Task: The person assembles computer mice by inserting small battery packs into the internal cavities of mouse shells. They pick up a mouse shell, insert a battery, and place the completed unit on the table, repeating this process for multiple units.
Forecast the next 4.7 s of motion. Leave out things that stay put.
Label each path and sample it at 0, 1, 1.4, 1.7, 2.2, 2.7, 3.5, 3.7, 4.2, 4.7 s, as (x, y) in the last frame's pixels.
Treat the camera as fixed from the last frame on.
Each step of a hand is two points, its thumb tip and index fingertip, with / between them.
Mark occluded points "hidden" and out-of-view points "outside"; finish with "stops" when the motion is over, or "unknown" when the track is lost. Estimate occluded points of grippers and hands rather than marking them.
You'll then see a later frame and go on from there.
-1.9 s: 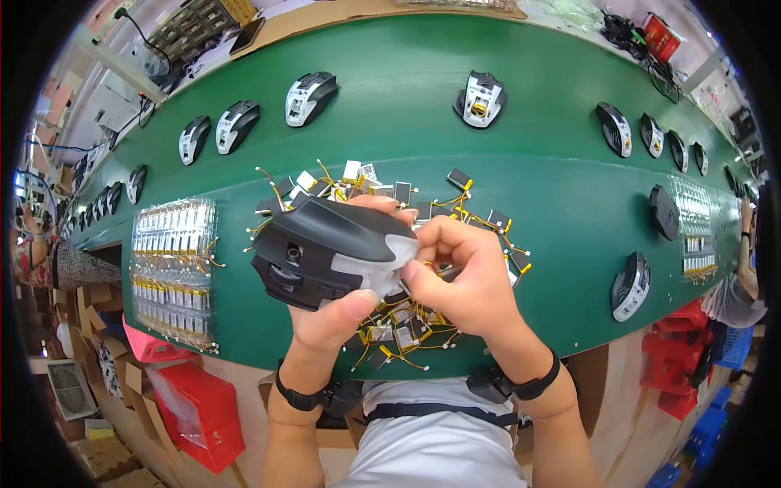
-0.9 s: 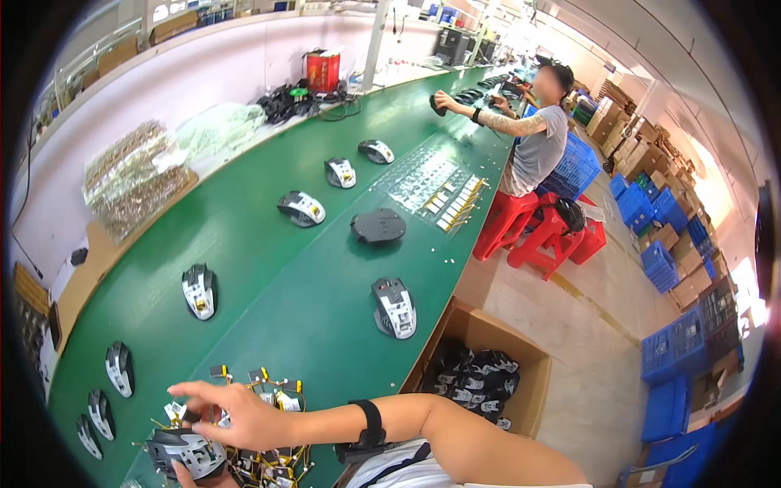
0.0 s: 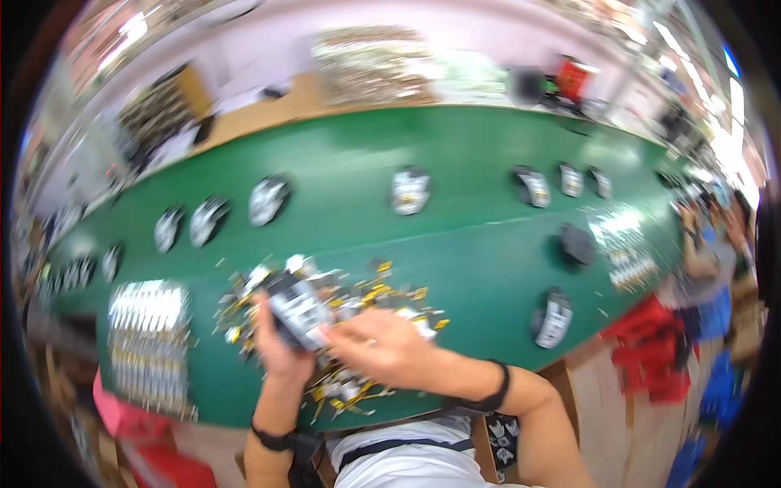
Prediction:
black and silver mouse shell: (297, 310) (338, 321) (319, 311) (315, 317) (280, 318) (278, 316) (329, 207) (350, 197) (356, 201) (362, 201)
small battery pack with wires: hidden (389, 336) (367, 350) (337, 337) (307, 332) (302, 334) (341, 223) (356, 208) (358, 209) (363, 209)
left hand: (255, 294)/(294, 282) (312, 308)/(338, 287) (287, 299)/(324, 283) (273, 303)/(316, 285) (238, 317)/(281, 285) (236, 314)/(281, 285) (331, 194)/(334, 197) (352, 183)/(347, 194) (353, 215)/(359, 182) (358, 219)/(370, 186)
right hand: (338, 352)/(326, 331) (368, 355)/(375, 339) (361, 350)/(358, 339) (354, 346)/(348, 341) (326, 350)/(312, 336) (337, 365)/(310, 349) (390, 285)/(388, 275) (398, 273)/(395, 260) (390, 279)/(386, 267) (389, 281)/(387, 271)

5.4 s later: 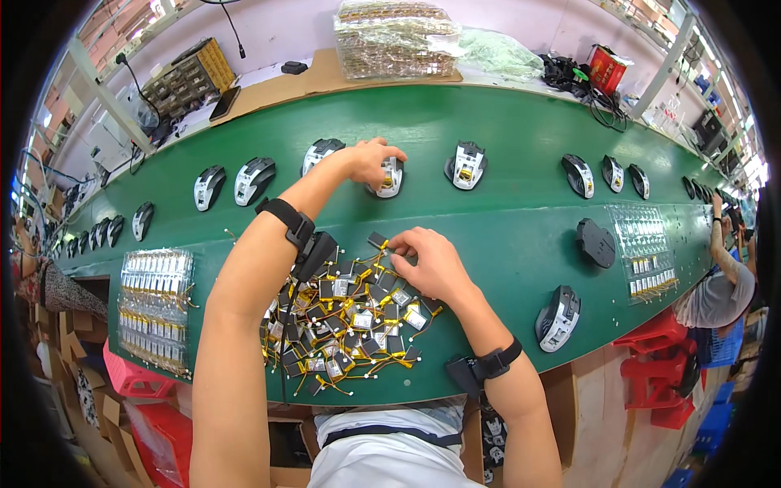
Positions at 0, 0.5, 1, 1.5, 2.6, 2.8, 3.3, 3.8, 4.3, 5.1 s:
black and silver mouse shell: (387, 174) (391, 173) (397, 173) (396, 171) (399, 169) (400, 168) (409, 173) stops
black and silver mouse shell: (321, 155) (321, 155) (321, 155) (321, 155) (321, 155) (321, 155) (321, 155) (367, 151) (335, 184) (308, 273)
small battery pack with wires: (387, 183) (391, 183) (395, 182) (398, 178) (395, 176) (399, 177) (413, 183) stops
left hand: (372, 193)/(403, 162) (383, 189)/(407, 161) (392, 189)/(413, 161) (381, 197)/(416, 155) (393, 198)/(428, 156) unknown
right hand: (396, 260)/(396, 248) (396, 260)/(396, 248) (396, 259)/(396, 248) (418, 199)/(412, 182) (428, 206)/(417, 192) (429, 202)/(421, 188) (438, 209)/(426, 189) (403, 244)/(391, 237) (392, 278)/(389, 269) (346, 296)/(355, 296)

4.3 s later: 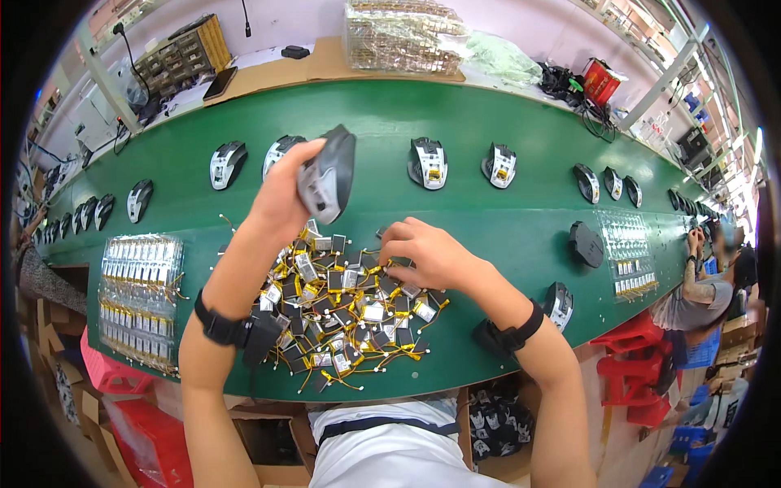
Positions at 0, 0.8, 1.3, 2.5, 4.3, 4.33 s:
black and silver mouse shell: (327, 174) (283, 265) (299, 287) (303, 295) (308, 286) (308, 284)
left hand: (315, 140)/(333, 147) (283, 275)/(295, 217) (326, 313)/(300, 218) (336, 325)/(311, 228) (326, 315)/(313, 226) (325, 314)/(314, 226)
right hand: (388, 272)/(385, 264) (352, 292)/(360, 292) (347, 299)/(359, 301) (350, 304)/(367, 308) (351, 301)/(359, 295) (351, 301)/(359, 295)

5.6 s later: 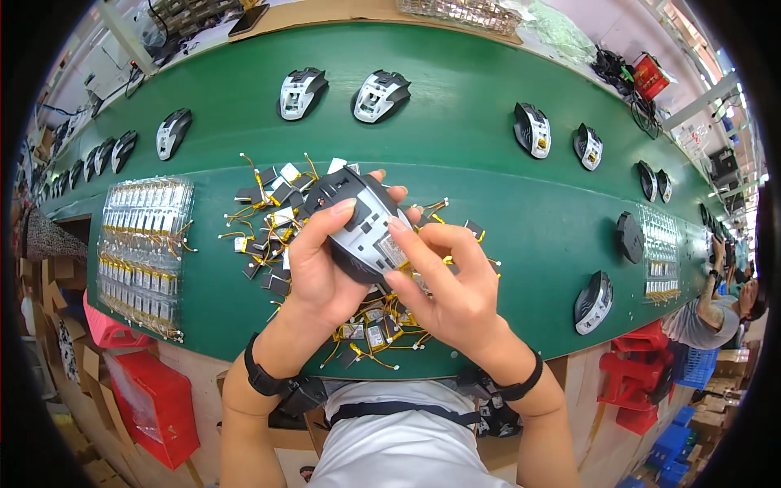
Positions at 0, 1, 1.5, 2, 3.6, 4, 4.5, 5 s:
black and silver mouse shell: (360, 223) (369, 239) (343, 277) (357, 280) (498, 138) stops
black and silver mouse shell: (381, 95) (381, 95) (381, 95) (381, 95) (411, 91) (337, 183) (338, 198) (321, 206)
small battery pack with wires: (393, 251) (389, 285) (381, 313) (389, 323) (495, 147) stops
small battery pack with wires: hidden hidden hidden hidden hidden (428, 222) (397, 248) (401, 264)
left hand: (340, 200)/(380, 171) (336, 190)/(391, 190) (289, 255)/(345, 217) (300, 244)/(362, 221) (436, 96)/(390, 69) (315, 171)/(343, 155) (321, 192)/(345, 170) (324, 207)/(332, 160)
right hand: (394, 269)/(400, 227) (400, 290)/(417, 276) (400, 316)/(410, 308) (429, 337)/(410, 327) (425, 210)/(430, 200) (433, 192)/(431, 178) (412, 246)/(415, 225) (399, 224)/(407, 210)

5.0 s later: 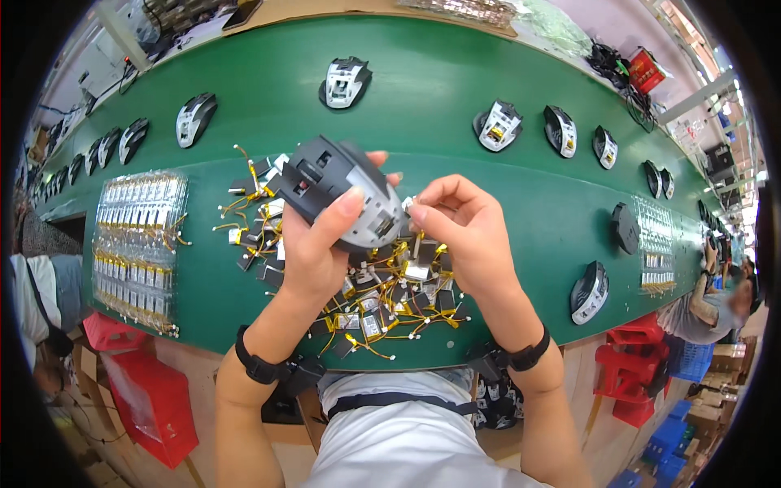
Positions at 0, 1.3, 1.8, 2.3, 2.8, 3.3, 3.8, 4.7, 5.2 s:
black and silver mouse shell: (342, 195) (321, 232) (312, 214) (326, 215) (343, 220) (348, 216) (336, 214) (355, 223) (347, 222)
small battery pack with wires: (425, 251) hidden hidden (420, 298) (444, 258) (466, 218) (379, 270) (387, 260) (371, 257)
left hand: (354, 194)/(356, 150) (343, 264)/(321, 147) (284, 232)/(315, 142) (280, 225)/(343, 145) (316, 228)/(365, 159) (329, 188)/(371, 167) (315, 190)/(360, 164) (327, 197)/(380, 179) (316, 185)/(372, 178)
right hand: (422, 213)/(429, 199) (384, 243)/(399, 229) (381, 240)/(389, 223) (384, 254)/(376, 245) (390, 259)/(387, 255) (442, 229)/(456, 195) (387, 274)/(392, 273) (384, 267)/(423, 256) (413, 273)/(405, 258)

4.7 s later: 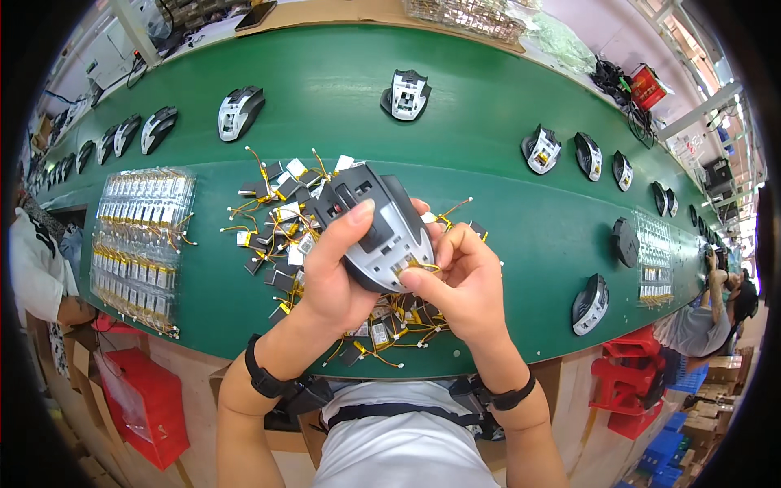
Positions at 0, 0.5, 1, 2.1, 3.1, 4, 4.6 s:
black and silver mouse shell: (376, 228) (366, 227) (341, 218) (404, 221) (497, 133) stops
black and silver mouse shell: (405, 95) (405, 95) (405, 95) (405, 95) (436, 94) (342, 177) (335, 208)
small battery pack with wires: (406, 266) (393, 262) (376, 239) (428, 250) (500, 143) stops
small battery pack with wires: hidden hidden hidden hidden hidden (446, 236) (427, 260)
left hand: (353, 201)/(402, 186) (340, 188)/(394, 184) (304, 180)/(356, 175) (379, 162)/(424, 174) (453, 111)/(422, 81) (318, 182)/(342, 161) (318, 209)/(345, 163)
right hand: (403, 273)/(440, 264) (431, 279)/(427, 264) (377, 275)/(379, 251) (460, 272)/(440, 261) (452, 219)/(453, 209) (453, 216)/(454, 209) (393, 250)/(396, 249)

